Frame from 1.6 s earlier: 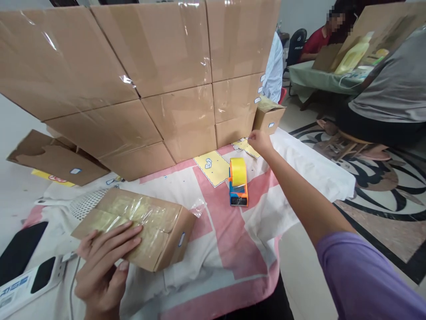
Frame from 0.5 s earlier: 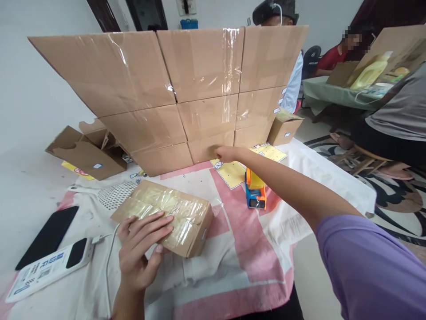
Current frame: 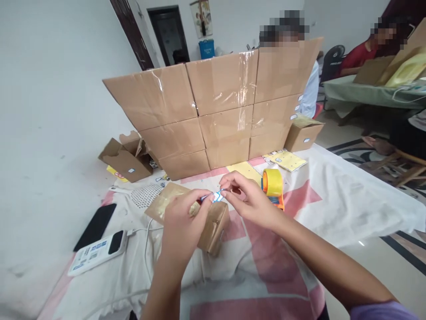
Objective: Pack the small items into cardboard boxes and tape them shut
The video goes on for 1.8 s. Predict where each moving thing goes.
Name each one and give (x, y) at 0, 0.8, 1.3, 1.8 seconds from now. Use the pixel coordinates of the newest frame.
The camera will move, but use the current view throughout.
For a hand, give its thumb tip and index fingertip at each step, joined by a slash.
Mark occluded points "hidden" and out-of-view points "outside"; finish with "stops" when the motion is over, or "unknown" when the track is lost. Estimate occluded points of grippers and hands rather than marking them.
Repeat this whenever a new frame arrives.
small blue-edged white sticker: (217, 196) (242, 206) (249, 210) (227, 237)
left hand: (210, 196)/(212, 195) (250, 174)/(246, 172) (259, 167)/(251, 152) (223, 167)/(214, 166)
right hand: (223, 192)/(222, 189) (246, 206)/(245, 202) (248, 209)/(251, 212) (228, 234)/(227, 239)

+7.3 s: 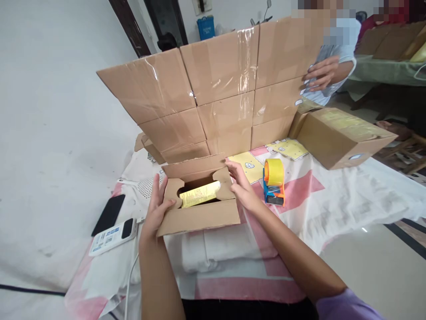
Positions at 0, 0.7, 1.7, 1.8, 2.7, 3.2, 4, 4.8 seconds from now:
tape dispenser with yellow tape roll: (274, 181) (274, 181) (272, 183) (269, 185) (264, 222) (272, 226) (311, 300) outside
left hand: (175, 197)/(157, 175) (168, 198)/(167, 182) (214, 210)/(215, 197) (217, 210)/(217, 195) (225, 204)/(217, 184) (265, 263)/(269, 274) outside outside
right hand: (229, 186)/(223, 169) (226, 185)/(223, 164) (280, 175)/(281, 167) (273, 181)/(270, 177) (281, 205)/(265, 205) (295, 225)/(279, 226) (341, 271)/(326, 274) (348, 305)/(316, 267)

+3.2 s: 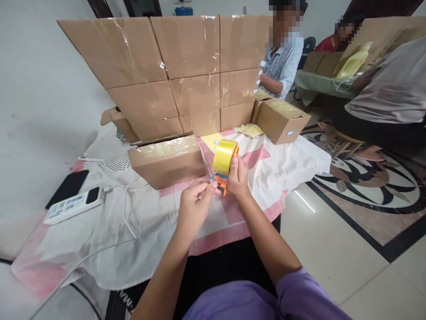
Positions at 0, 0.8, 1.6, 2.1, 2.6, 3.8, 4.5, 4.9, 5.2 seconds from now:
tape dispenser with yellow tape roll: (224, 165) (247, 212) (236, 187) (263, 169) (231, 155) stops
left hand: (214, 183)/(218, 194) (247, 248)/(238, 253) (221, 229)/(220, 249) (176, 218)/(179, 224) (159, 189)/(165, 187) (157, 210)/(160, 195) (176, 161)/(162, 131) (178, 165)/(171, 144) (178, 163)/(183, 146)
right hand: (235, 156)/(229, 167) (265, 190)/(258, 196) (250, 177)/(241, 171) (286, 158)/(270, 154) (235, 145)/(240, 144) (159, 192)/(166, 177) (155, 141)/(173, 141) (179, 142)/(183, 143) (183, 141)/(183, 142)

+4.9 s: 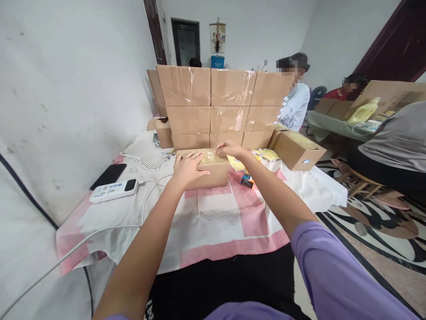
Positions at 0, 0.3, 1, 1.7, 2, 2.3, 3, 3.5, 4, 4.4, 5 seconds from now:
brown cardboard box with label: (203, 170) (202, 169) (202, 167) (197, 161) stops
small blue-edged white sticker: hidden hidden (238, 160) (237, 151) (233, 145) (232, 145) (235, 145) (236, 149) (236, 149) (236, 150) (233, 152)
left hand: (209, 172)/(205, 154) (209, 171)/(214, 157) (207, 168)/(219, 159) (230, 159)/(231, 153) (235, 152)/(230, 147) (229, 145)/(230, 152) (229, 146)/(228, 143) (229, 147)/(231, 148) (230, 149)/(235, 147) (233, 150)/(233, 152) (231, 149)/(230, 153)
right hand: (214, 153)/(216, 154) (214, 154)/(214, 155) (237, 148)/(240, 148) (237, 154)/(237, 153) (234, 141)/(236, 145) (236, 143)/(236, 146) (240, 145)/(243, 148) (241, 150)/(241, 150) (240, 150)/(241, 151) (239, 149)/(240, 151) (237, 153)/(238, 157)

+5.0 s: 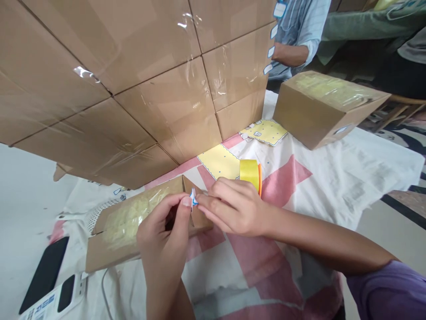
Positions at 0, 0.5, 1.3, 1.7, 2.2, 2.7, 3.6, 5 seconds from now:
brown cardboard box with label: (143, 224) (143, 224) (143, 224) (143, 224) (143, 224) (143, 224) (158, 215) (155, 223)
small blue-edged white sticker: (194, 198) (199, 194) (213, 191) (234, 157) (248, 143) (237, 161) (204, 209) hidden
left hand: (187, 198)/(190, 202) (187, 197)/(190, 201) (191, 197)/(192, 202) (193, 171)/(194, 178) unknown
right hand: (203, 203)/(208, 207) (208, 200)/(212, 205) (219, 190)/(222, 195) (235, 159)/(243, 164) (250, 142)/(251, 150) (239, 170)/(246, 172) (209, 214)/(209, 215) (193, 255)/(192, 183)

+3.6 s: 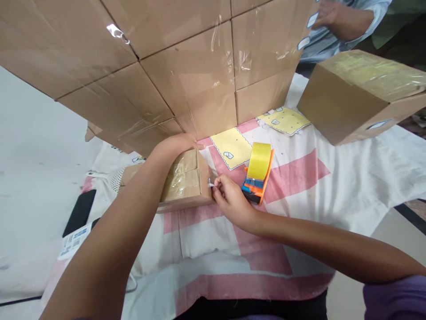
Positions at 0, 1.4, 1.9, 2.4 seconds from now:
brown cardboard box with label: (170, 182) (163, 189) (192, 275) outside
right hand: (215, 189)/(215, 189) (197, 220)/(204, 158) (245, 312)/(267, 211) outside

